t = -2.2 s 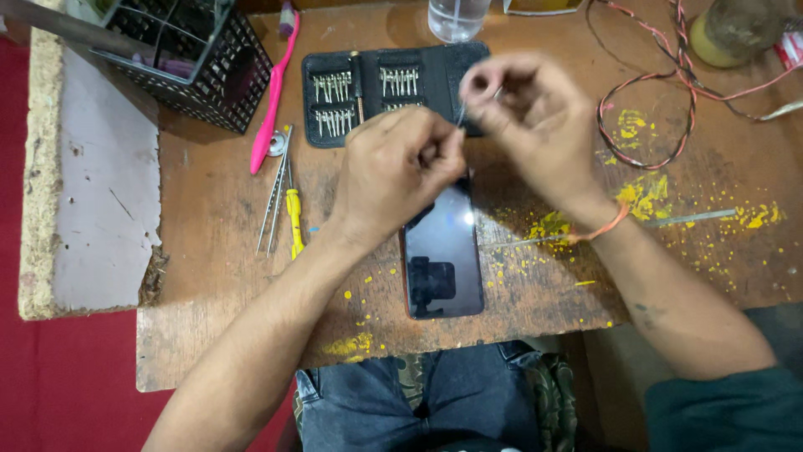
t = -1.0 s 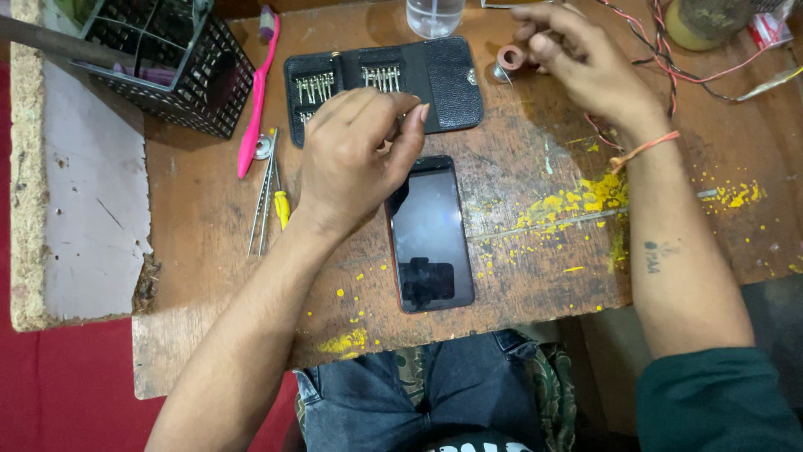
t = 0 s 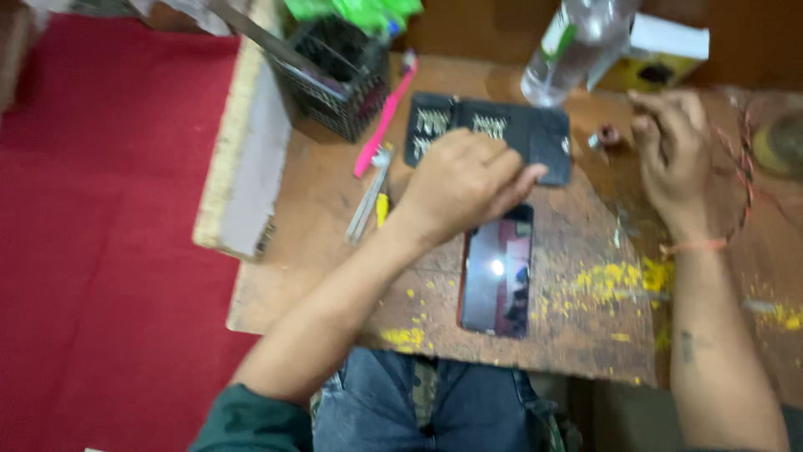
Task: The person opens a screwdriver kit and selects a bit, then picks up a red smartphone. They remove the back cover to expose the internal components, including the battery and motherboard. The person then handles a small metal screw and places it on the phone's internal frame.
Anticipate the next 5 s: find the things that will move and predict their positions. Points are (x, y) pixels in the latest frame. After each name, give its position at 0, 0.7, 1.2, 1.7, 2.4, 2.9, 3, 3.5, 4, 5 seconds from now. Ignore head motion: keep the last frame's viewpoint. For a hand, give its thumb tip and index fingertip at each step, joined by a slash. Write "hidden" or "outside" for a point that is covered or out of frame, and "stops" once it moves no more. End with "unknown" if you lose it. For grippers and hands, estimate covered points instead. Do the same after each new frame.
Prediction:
black mesh tool holder: (336, 82) (336, 82) (312, 73) (321, 94) (324, 91) (328, 99) (328, 93) (334, 65) stops
flat metal file: (270, 44) (268, 23) (237, 81) (261, 124) (283, 116) (297, 115) (298, 104) (298, 41) (298, 10) (317, 6)
left hand: (538, 171)/(501, 176) (299, 88)/(289, 27) (315, 110)/(304, 106) (324, 139)/(311, 137) (335, 165)/(354, 104) (316, 167)/(331, 120) (305, 151)/(320, 106) (279, 44)/(272, 31) outside unknown
right hand: (633, 125)/(635, 105) (601, 136)/(608, 116) (595, 135)/(602, 121) (587, 139)/(591, 125) (582, 145)/(588, 126) (579, 148)/(584, 132) (578, 148)/(584, 132) (581, 150)/(585, 134) (575, 149)/(578, 136) (576, 155)/(579, 139)

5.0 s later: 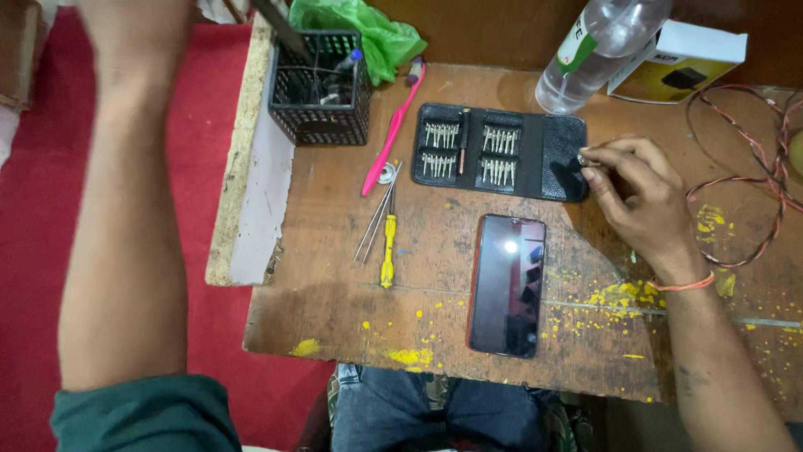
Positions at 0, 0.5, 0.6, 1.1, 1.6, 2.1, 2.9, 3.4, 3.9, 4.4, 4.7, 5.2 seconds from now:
pink toothbrush: (394, 126) (394, 126) (394, 126) (393, 115) (220, 85) (238, 45) (267, 59) stops
round metal disc: (386, 173) (386, 173) (386, 173) (386, 173) (386, 173) (386, 173) (386, 173) (351, 151) hidden hidden hidden (353, 229)
metal tweezers: (376, 215) (376, 215) (376, 215) (376, 215) (376, 215) (376, 215) (376, 215) (365, 191) (382, 218) stops
yellow screwdriver: (388, 246) (388, 246) (388, 246) (388, 246) (388, 246) (388, 246) (388, 246) (388, 246) (388, 246) (369, 248) (365, 261) (384, 256)
right hand: (585, 171)/(588, 155) (587, 172)/(590, 154) (586, 173)/(589, 154) (582, 173)/(581, 157) (582, 173)/(583, 153) (580, 172)/(582, 152) (581, 175)/(582, 154) (572, 176)/(573, 155) (569, 176)/(570, 157) (578, 174)/(576, 155) (585, 167)/(599, 161) (629, 166)/(636, 143)

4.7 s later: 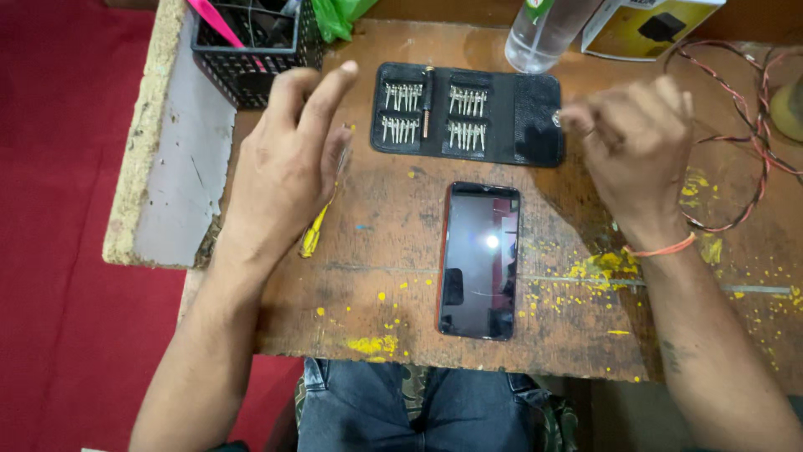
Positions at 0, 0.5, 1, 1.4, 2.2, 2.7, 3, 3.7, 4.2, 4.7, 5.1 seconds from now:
yellow screwdriver: (315, 229) (334, 219) (355, 209) stops
red smartphone: (479, 260) (479, 260) (493, 266) (490, 265) (487, 271) (497, 173) (545, 132) (561, 160) (559, 163) (564, 159) (569, 152)
left hand: (345, 129)/(343, 82) (484, 192)/(472, 150) (481, 272)/(478, 182) (492, 245)/(481, 169) (473, 269)/(452, 183) (476, 115)/(464, 86) (498, 143)/(509, 131) (532, 209)/(534, 173) (528, 199)/(532, 175) (528, 209)/(531, 177) (530, 212)/(529, 173)
right hand: (564, 121)/(579, 112) (612, 117)/(618, 87) (548, 149)/(560, 125) (528, 173)/(538, 145) (519, 270)/(489, 187) (523, 195)/(515, 182) (562, 154)/(535, 132) (548, 237)/(532, 112) (534, 243)/(528, 117) (527, 246)/(534, 114) (526, 239)/(535, 118)

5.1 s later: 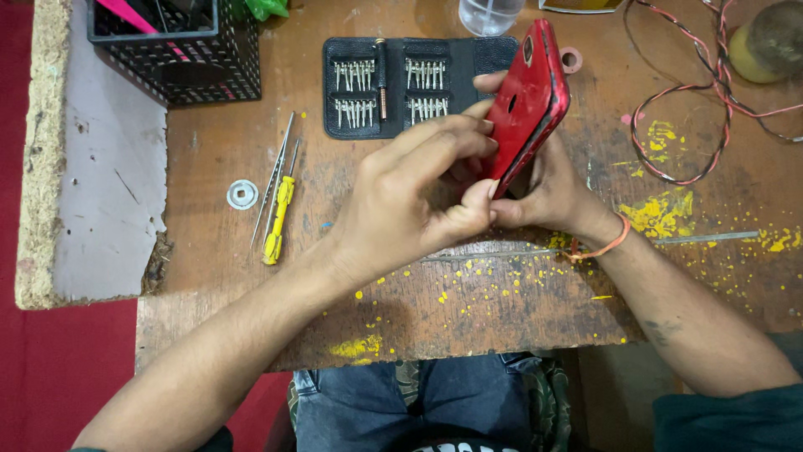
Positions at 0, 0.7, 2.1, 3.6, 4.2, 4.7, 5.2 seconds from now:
red smartphone: (523, 116) (528, 112) (560, 106) (532, 115) (531, 123) stops
phone back cover: (517, 116) (399, 70) (446, 178) (425, 219) (418, 218) (418, 206) (426, 201)
small metal camera lens frame: hidden hidden (509, 141) (475, 163) (463, 151) (455, 143) (448, 133)
left hand: (490, 187)/(483, 145) (348, 68)/(331, 11) (434, 151)/(420, 129) (474, 182)/(475, 126) (465, 165)/(469, 138) (449, 142)/(426, 121) (443, 134)/(438, 119)
right hand: (489, 217)/(486, 84) (512, 186)/(488, 75) (586, 104)/(496, 74) (533, 146)/(470, 95) (523, 153)/(467, 100) (518, 158)/(467, 97) (513, 172)/(467, 95)

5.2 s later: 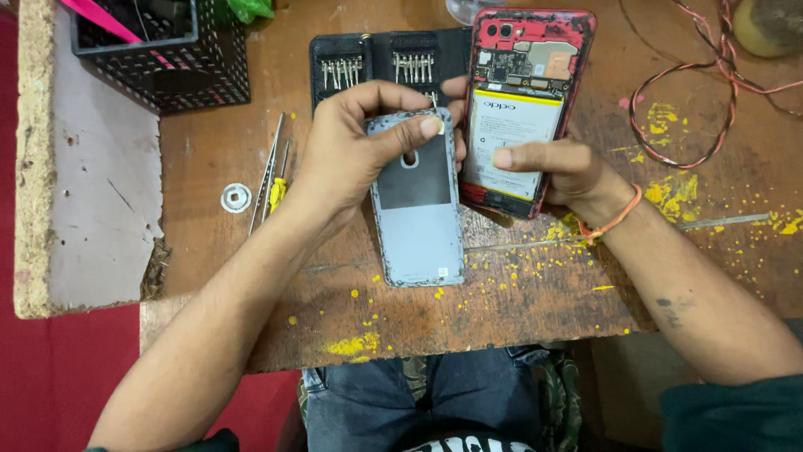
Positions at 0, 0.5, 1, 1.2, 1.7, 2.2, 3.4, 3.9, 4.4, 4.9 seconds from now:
red smartphone: (523, 113) (520, 116) (494, 150) (504, 143) (504, 135) (504, 132) (512, 122) stops
phone back cover: (417, 197) (421, 189) (428, 184) (432, 184) (427, 181) (430, 179) (440, 168) (437, 168) stops
small metal camera lens frame: (435, 126) (426, 108) (451, 111) (446, 108) (432, 100) (404, 67) (401, 71) (407, 86) (424, 86) (434, 97)
left hand: (430, 127)/(424, 112) (426, 107)/(420, 93) (446, 124)/(434, 107) (440, 118)/(427, 105) (420, 103)/(420, 101) (388, 70)/(392, 44) (383, 89)/(381, 80) (391, 95)/(395, 57) (408, 90)/(400, 80) (415, 103)/(410, 104)
right hand: (503, 163)/(454, 85) (483, 184)/(453, 90) (467, 198)/(459, 156) (469, 193)/(463, 134) (466, 189)/(456, 144) (469, 184)/(458, 131) (475, 171)/(460, 112) (474, 171)/(458, 115) (474, 172)/(458, 117) (472, 176)/(460, 125)

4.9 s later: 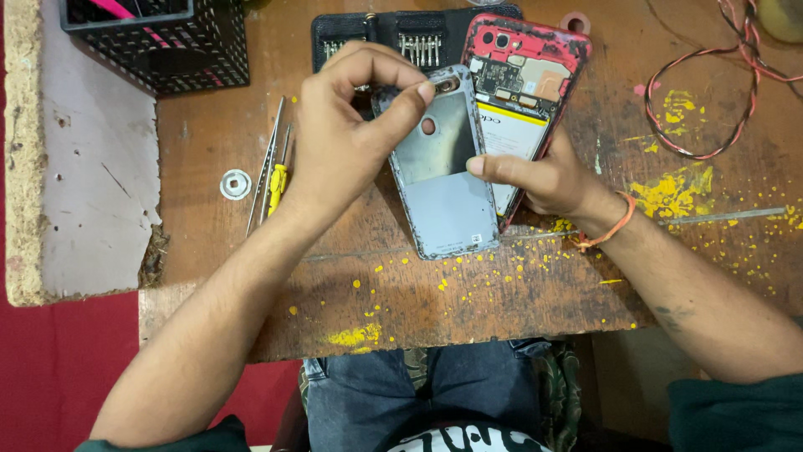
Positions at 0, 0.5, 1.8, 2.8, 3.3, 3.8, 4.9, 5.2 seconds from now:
red smartphone: (521, 113) (522, 116) (529, 108) (547, 82) (541, 89) (536, 95) (553, 77) (548, 77)
phone back cover: (442, 163) (439, 170) (453, 170) (468, 158) (463, 156) (457, 156) (351, 14) (356, 4)
small metal camera lens frame: (443, 85) (444, 89) (429, 104) (428, 89) (424, 86) (415, 89) hidden hidden
left hand: (424, 91)/(417, 93) (428, 97)/(419, 86) (417, 113)/(427, 86) (424, 93)/(418, 81) (420, 92)/(430, 76) (412, 89)/(409, 72) outside (291, 0)/outside
right hand: (481, 169)/(469, 115) (478, 174)/(468, 126) (491, 167)/(469, 93) (549, 101)/(491, 54) (536, 116)/(483, 63) (527, 127)/(477, 67) (578, 63)/(500, 49) (568, 71)/(488, 42)

